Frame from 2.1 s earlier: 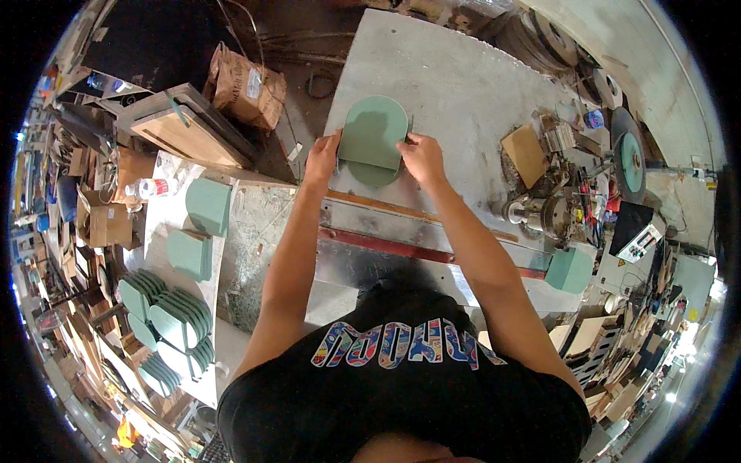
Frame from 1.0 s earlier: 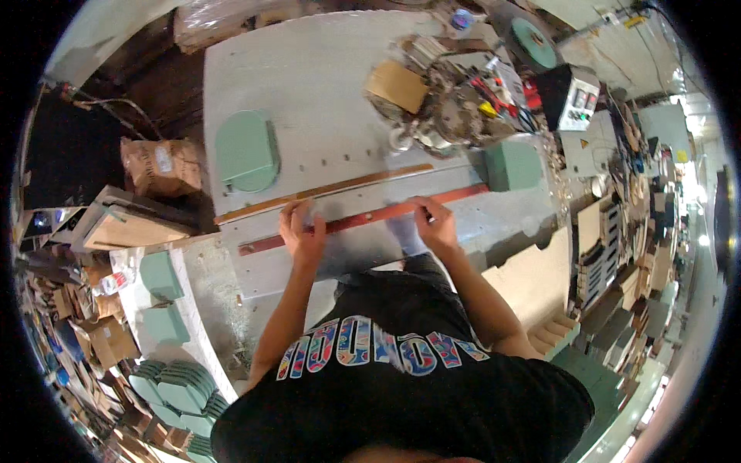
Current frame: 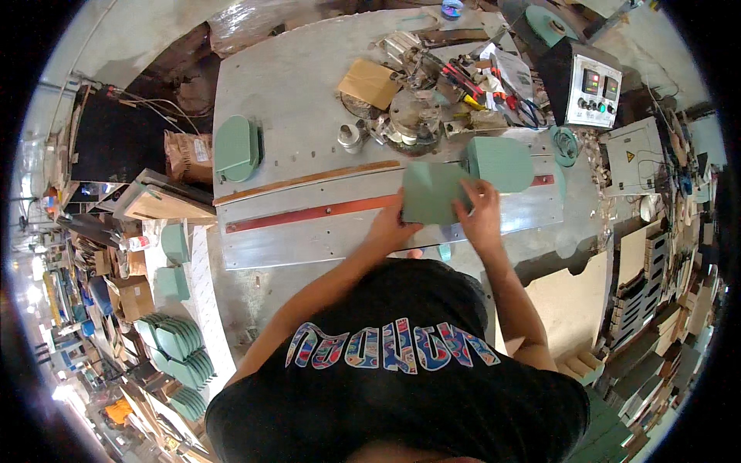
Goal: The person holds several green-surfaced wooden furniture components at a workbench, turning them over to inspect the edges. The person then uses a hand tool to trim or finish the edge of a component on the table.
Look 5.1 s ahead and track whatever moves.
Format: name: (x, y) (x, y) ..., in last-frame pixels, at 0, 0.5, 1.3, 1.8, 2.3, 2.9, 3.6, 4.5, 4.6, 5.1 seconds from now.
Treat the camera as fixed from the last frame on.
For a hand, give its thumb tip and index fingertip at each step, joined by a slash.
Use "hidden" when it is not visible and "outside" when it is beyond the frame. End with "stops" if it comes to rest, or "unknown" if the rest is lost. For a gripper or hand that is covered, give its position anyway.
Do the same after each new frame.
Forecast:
green arch-shaped wooden panel: (437, 192) (401, 181) (384, 175) (357, 182) (338, 182) (327, 172) (326, 151) (308, 128) (308, 128) (235, 156)
left hand: (422, 227)/(404, 185) (385, 209)/(371, 169) (370, 204)/(357, 178) (333, 191)/(332, 163) (311, 197)/(315, 163) (304, 197)/(310, 153) (319, 186)/(303, 145) (326, 155)/(299, 149) (309, 148)/(297, 146) (233, 176)/(241, 166)
right hand: (455, 205)/(463, 181) (403, 209)/(422, 173) (390, 208)/(403, 164) (367, 214)/(378, 171) (355, 210)/(363, 170) (352, 191)/(380, 155) (363, 180)/(384, 159) (314, 124)/(339, 105) (318, 117)/(337, 109) (259, 119)/(259, 123)

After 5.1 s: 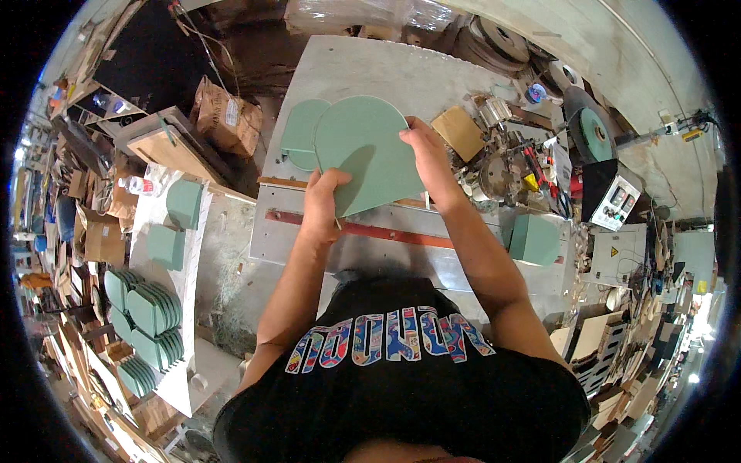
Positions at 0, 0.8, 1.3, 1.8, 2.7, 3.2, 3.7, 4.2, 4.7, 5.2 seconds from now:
green arch-shaped wooden panel: (368, 155) (397, 209) (371, 186) (328, 162) (309, 139) stops
red and black utility knife: (534, 164) (534, 164) (534, 164) (534, 164) (534, 164) (534, 164) (533, 155) (529, 149) (552, 217) (452, 217)
left hand: (343, 172)/(347, 163) (330, 198)/(364, 189) (344, 206)/(333, 179) (310, 187)/(314, 183) (292, 168)/(292, 166) (319, 190)/(321, 188) (417, 221)/(415, 223) (419, 231)/(412, 235) (421, 242)/(417, 225) (437, 244)/(437, 209)
right hand: (403, 131)/(391, 132) (429, 212)/(427, 201) (411, 194)/(408, 175) (360, 167)/(364, 157) (340, 151)/(344, 146) (411, 217)/(411, 210) (541, 165)/(547, 157) (528, 152)/(536, 148) (536, 228)/(542, 214) (450, 226)/(455, 210)

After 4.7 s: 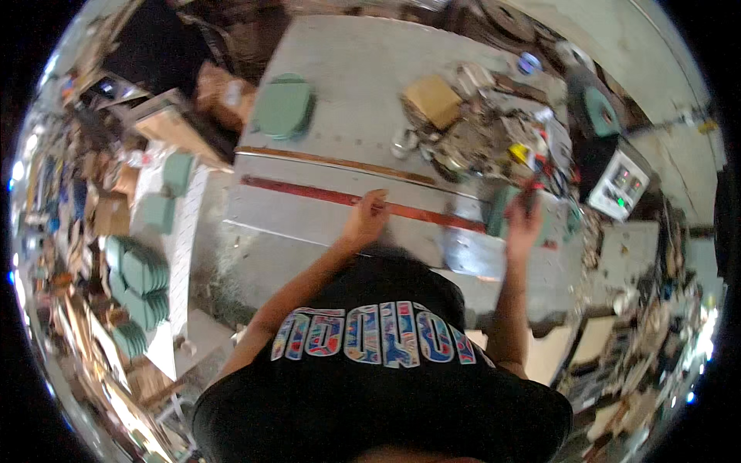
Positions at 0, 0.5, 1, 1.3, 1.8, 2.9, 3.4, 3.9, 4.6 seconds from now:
green arch-shaped wooden panel: (518, 213) (518, 213) (518, 213) (518, 213) (518, 213) (518, 213) (527, 219) (522, 219) (541, 223)
red and black utility knife: (533, 191) (422, 186) (425, 182) (427, 183) (428, 183) (496, 197) (505, 203) (548, 224) (518, 204)
left hand: (387, 211)/(385, 193) (406, 215)/(408, 178) (408, 215)/(420, 178) (407, 216)/(421, 181) (403, 212)/(420, 181) (390, 178)/(391, 168) (388, 180)/(389, 170) (485, 228)/(474, 198) (503, 229)/(499, 210)
right hand: (515, 203)/(523, 188) (421, 197)/(429, 180) (422, 181)/(431, 173) (423, 181)/(435, 175) (422, 180)/(437, 175) (494, 198)/(502, 189) (509, 200)/(514, 195) (549, 223)/(540, 227) (514, 212)/(518, 197)

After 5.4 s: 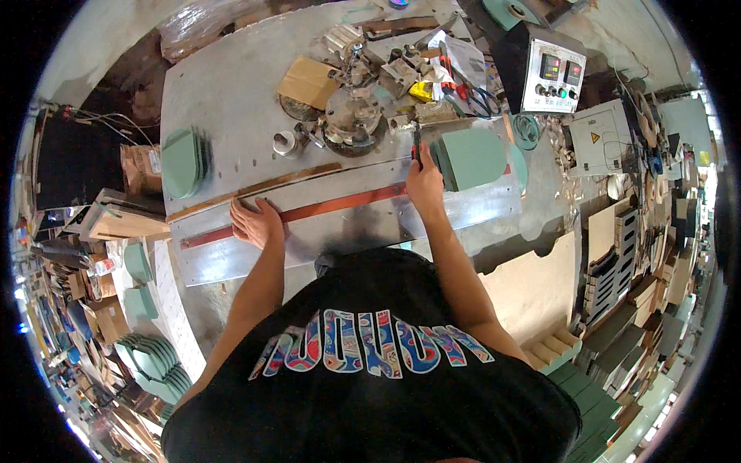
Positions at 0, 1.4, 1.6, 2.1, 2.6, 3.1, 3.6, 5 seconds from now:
red and black utility knife: (417, 150) (380, 195) (359, 192) (365, 193) (363, 189) (352, 180) (351, 178) (361, 173)
left hand: (258, 199)/(232, 199) (278, 201)/(252, 192) (286, 199)/(262, 183) stops
right hand: (415, 162)/(424, 143) (378, 208)/(379, 196) (362, 192)/(358, 192) (362, 197)/(364, 192) (360, 200)/(366, 182) (351, 192)/(358, 171) (348, 189)/(357, 169) (360, 180)/(368, 168)

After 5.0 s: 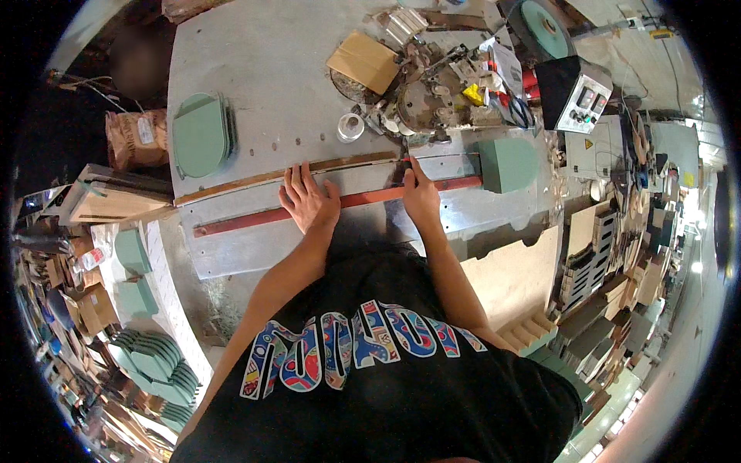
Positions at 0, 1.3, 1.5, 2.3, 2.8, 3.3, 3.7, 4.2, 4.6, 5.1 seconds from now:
red and black utility knife: (408, 163) (422, 163) (421, 163) (421, 156) (425, 158) (461, 158) (461, 154) (453, 157) (443, 176) (466, 163)
left hand: (326, 182)/(303, 163) (320, 181)/(300, 161) (317, 181)/(299, 162) (307, 181)/(291, 163) (309, 182)/(293, 164) (309, 183)/(292, 164) (310, 183)/(292, 165) (312, 182)/(295, 163) stops
right hand: (409, 171)/(412, 158) (423, 170)/(426, 155) (423, 171)/(427, 153) (418, 170)/(423, 150) (427, 170)/(432, 150) (457, 164)/(459, 151) (464, 147)/(456, 156) (455, 150)/(447, 155) (447, 171)/(436, 174) (472, 155)/(462, 153)

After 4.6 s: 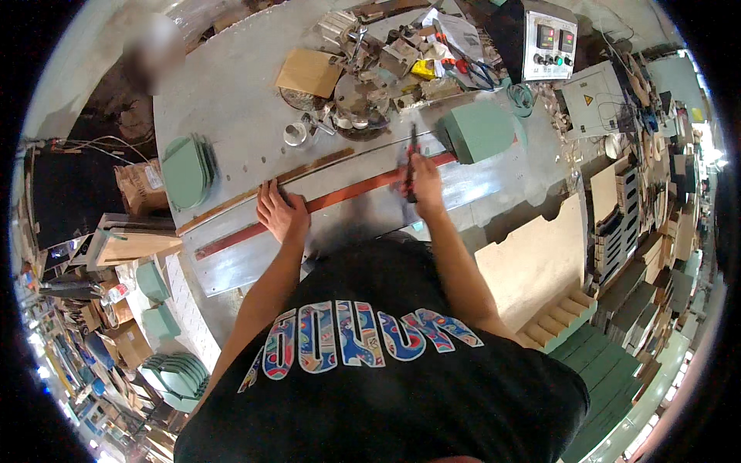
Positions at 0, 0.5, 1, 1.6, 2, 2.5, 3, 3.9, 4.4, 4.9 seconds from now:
red and black utility knife: (412, 162) (428, 142) (436, 145) (390, 171) (374, 180) (377, 167) (381, 159) (365, 155) (362, 143) (371, 149)
right hand: (414, 156)/(405, 162) (431, 132)/(422, 133) (437, 134)/(429, 135) (399, 179)/(394, 160) (376, 170)/(368, 177) (376, 157)/(371, 163) (379, 150)/(376, 159) (360, 147)/(359, 159) (361, 150)/(365, 148) (367, 154)/(366, 154)

